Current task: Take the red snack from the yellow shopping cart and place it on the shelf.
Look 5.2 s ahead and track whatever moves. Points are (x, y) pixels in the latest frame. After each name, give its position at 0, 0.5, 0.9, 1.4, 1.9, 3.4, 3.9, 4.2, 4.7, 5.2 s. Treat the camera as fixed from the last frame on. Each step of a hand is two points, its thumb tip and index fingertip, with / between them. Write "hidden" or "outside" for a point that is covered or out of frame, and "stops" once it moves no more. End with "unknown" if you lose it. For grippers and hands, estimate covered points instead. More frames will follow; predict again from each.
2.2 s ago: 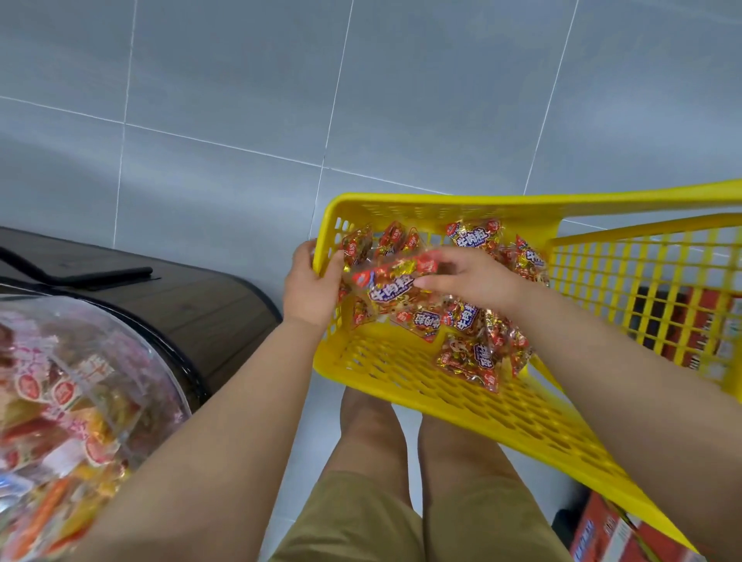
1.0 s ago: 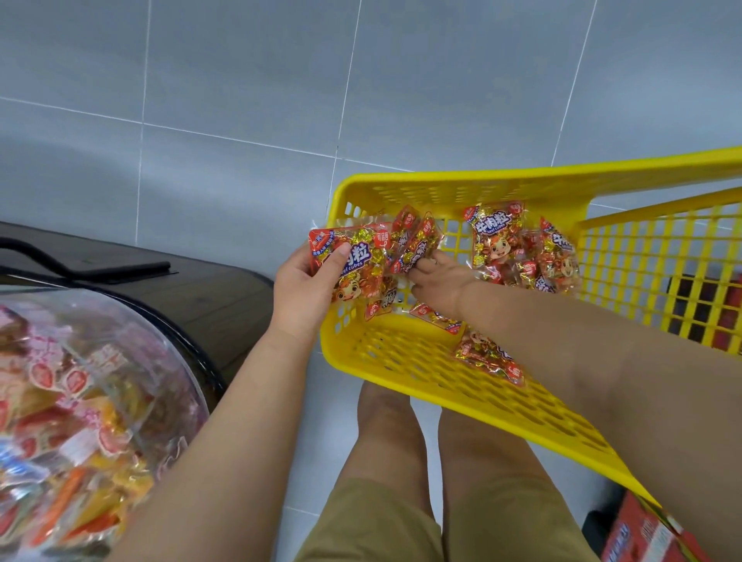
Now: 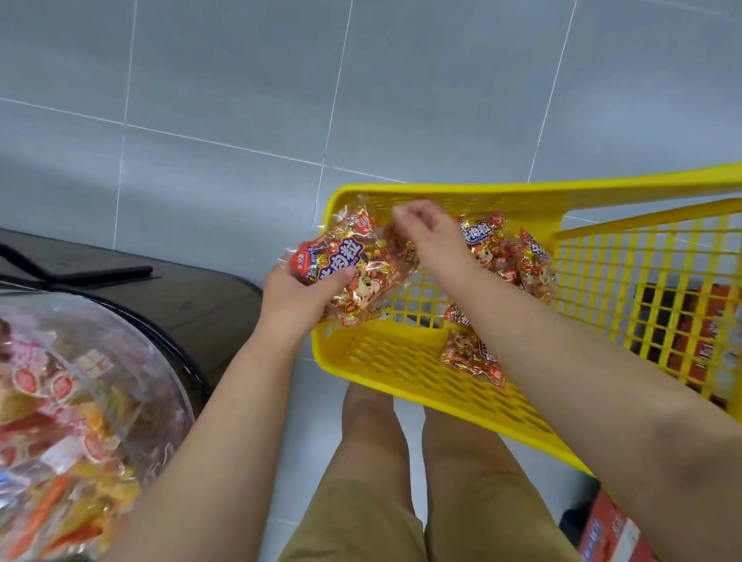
red beef snack packet: (345, 232) hidden hidden hidden hidden hidden hidden hidden outside outside
red beef snack packet: (354, 270) (340, 268) (327, 301) outside outside outside outside outside outside outside
red beef snack packet: (417, 259) (419, 265) (452, 292) (390, 445) outside outside outside outside stops
left hand: (354, 269)/(335, 250) (340, 267)/(324, 253) (330, 300)/(315, 291) outside outside outside outside unknown
right hand: (395, 215)/(393, 214) (412, 279)/(415, 257) (455, 303)/(470, 271) (426, 444)/(415, 410) outside outside outside outside outside outside

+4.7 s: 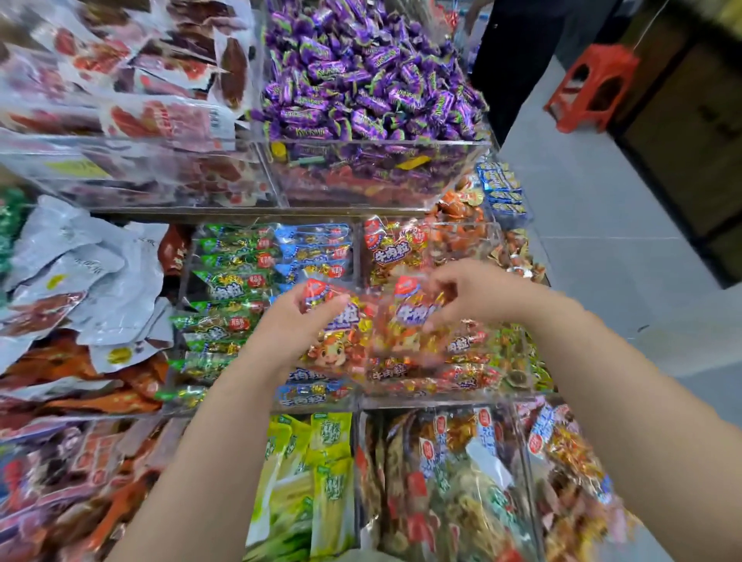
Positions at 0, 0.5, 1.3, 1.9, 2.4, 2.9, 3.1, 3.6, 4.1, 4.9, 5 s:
red beef snack packet: (337, 330) (313, 329) (405, 279) (391, 285) (391, 285) (391, 285) (391, 285) (391, 285) hidden hidden hidden
red beef snack packet: (412, 319) (388, 262) (394, 249) (394, 249) (394, 249) (394, 249) (394, 249) hidden hidden hidden hidden
left hand: (349, 291)/(343, 273) (310, 292)/(309, 293) (372, 310)/(328, 256) (369, 324)/(327, 264) (371, 324)/(328, 263) (390, 372)/(401, 379) (422, 471)/(429, 486) outside outside outside outside
right hand: (422, 328)/(445, 304) (393, 267)/(405, 230) (423, 282)/(422, 256) (381, 320)/(379, 259) (372, 312)/(366, 253) (453, 382)/(441, 374) (510, 501)/(505, 495) outside outside outside outside

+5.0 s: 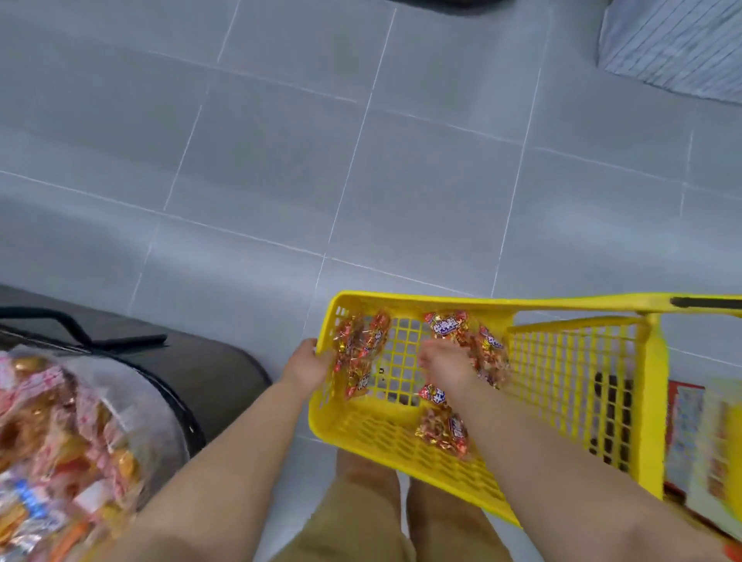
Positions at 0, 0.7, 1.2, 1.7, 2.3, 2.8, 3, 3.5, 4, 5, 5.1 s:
red beef snack packet: (374, 333) (406, 348) (430, 402) (389, 388) (431, 393) hidden hidden hidden hidden hidden hidden
red beef snack packet: (492, 351) (492, 351) (492, 351) (481, 348) (439, 375) (404, 390) (397, 391) (400, 413) outside outside outside
red beef snack packet: hidden hidden hidden hidden (495, 367) (484, 365) (484, 365) (464, 436) outside outside outside
left hand: (333, 351)/(324, 352) (327, 348)/(327, 357) (419, 391)/(418, 381) (388, 373)/(383, 360) (456, 379)/(436, 363) (404, 376)/(395, 371) (396, 378)/(387, 370) (409, 406)/(405, 383) outside outside outside
right hand: (422, 354)/(414, 354) (413, 349)/(422, 335) (451, 413)/(432, 381) (482, 354)/(506, 340) (439, 420)/(446, 375) (469, 388)/(495, 387) (486, 400)/(497, 389) (446, 436)/(439, 381) outside/(297, 495) outside outside

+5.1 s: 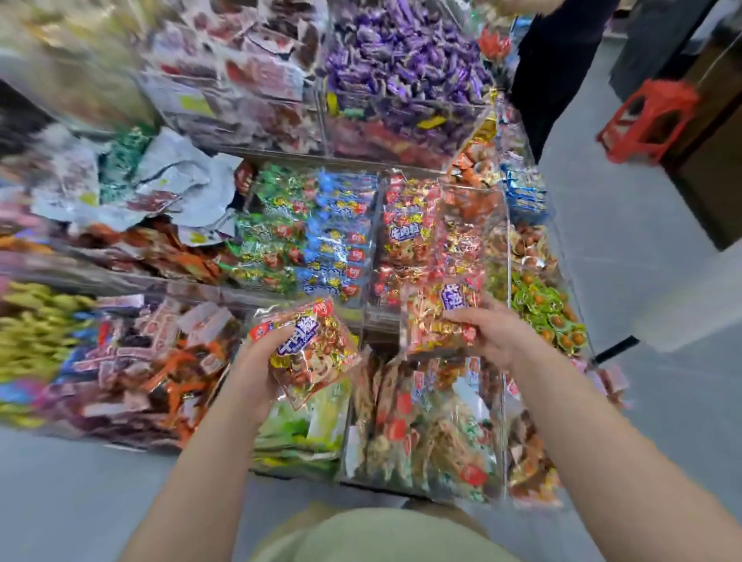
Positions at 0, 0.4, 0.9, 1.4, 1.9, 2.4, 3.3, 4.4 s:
red beef snack packet: hidden hidden hidden hidden hidden (327, 274) (327, 257) (421, 244)
red beef snack packet: (310, 349) (324, 308) (350, 307) (320, 290) (351, 278) (404, 280) (405, 250) (405, 256)
red beef snack packet: (442, 313) (406, 233) (406, 227) stops
left hand: (297, 331)/(303, 331) (311, 289)/(313, 290) (340, 289)/(337, 297) (312, 269)/(314, 275) (341, 255)/(349, 259) (329, 251)/(329, 249) (318, 237)/(321, 234) (374, 265)/(359, 225)
right hand: (441, 323)/(452, 303) (400, 240)/(394, 213) (406, 276)/(406, 218) (402, 267)/(392, 219) (386, 232)/(386, 224) (421, 277)/(432, 257) (396, 261)/(411, 218) (446, 251)/(452, 239)

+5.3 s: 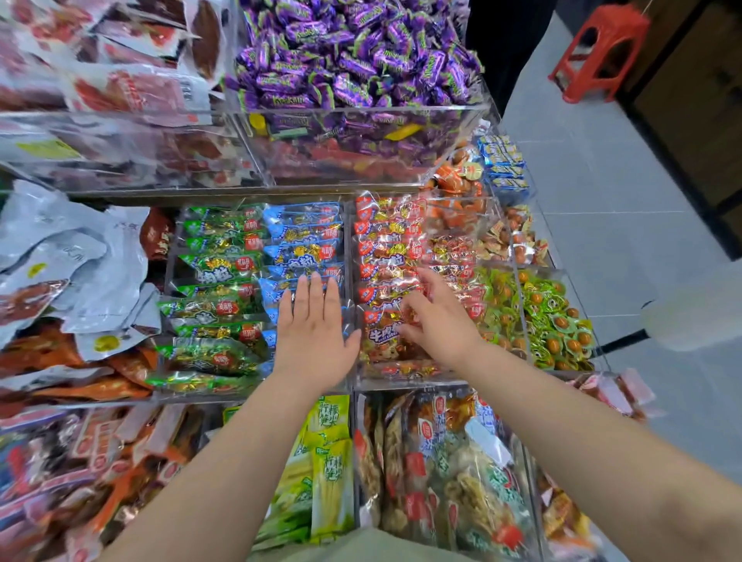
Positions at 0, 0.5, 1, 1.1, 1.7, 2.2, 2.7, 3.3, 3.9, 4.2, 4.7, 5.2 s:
left hand: (357, 322)/(326, 272) (359, 328)/(326, 275) (389, 538)/(398, 554) outside outside outside outside outside outside outside outside outside
right hand: (397, 327)/(407, 314) (429, 331)/(428, 317) outside outside outside outside outside outside outside outside outside outside

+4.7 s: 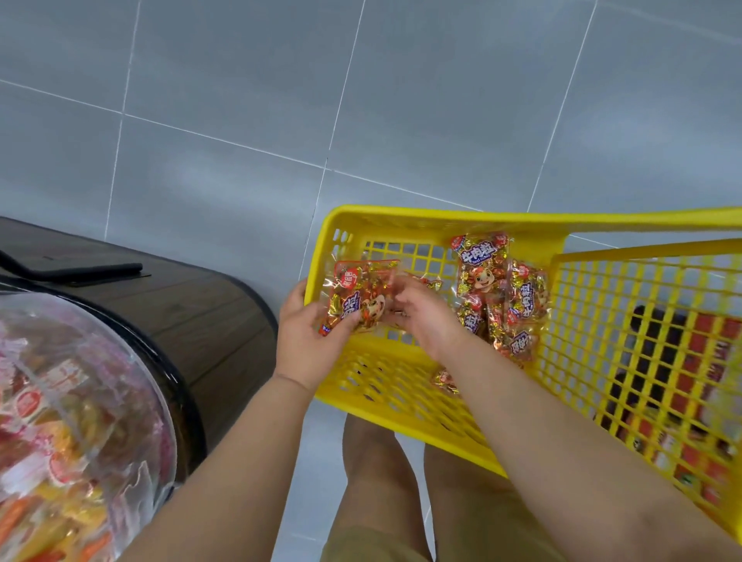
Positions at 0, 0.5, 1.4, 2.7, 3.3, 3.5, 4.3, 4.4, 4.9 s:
red beef snack packet: (358, 298) (356, 292) (416, 304) (399, 306) (436, 297) (424, 297) (359, 341) (353, 362) outside
red beef snack packet: (417, 292) (401, 305) (447, 325) (425, 323) (432, 309) (431, 306) (403, 355) (403, 371) outside
red beef snack packet: (481, 264) (481, 264) (481, 264) (507, 307) (433, 363) (427, 363) (371, 396) (367, 417) outside
red beef snack packet: (526, 293) (526, 293) (526, 293) (526, 293) (526, 293) (526, 293) (520, 300) (543, 311) (420, 457)
left hand: (358, 311)/(344, 298) (351, 305)/(341, 299) (457, 351)/(421, 308) (436, 344)/(394, 297) (467, 356)/(413, 292) (454, 355)/(400, 296) (371, 378)/(371, 341) (372, 401)/(367, 356) outside
right hand: (392, 300)/(378, 284) (386, 292)/(422, 295) (464, 315)/(463, 287) (537, 309)/(511, 288) (443, 339)/(456, 315) (483, 320)/(460, 302) (522, 294)/(545, 292) (552, 307)/(573, 314) (418, 480)/(432, 438)

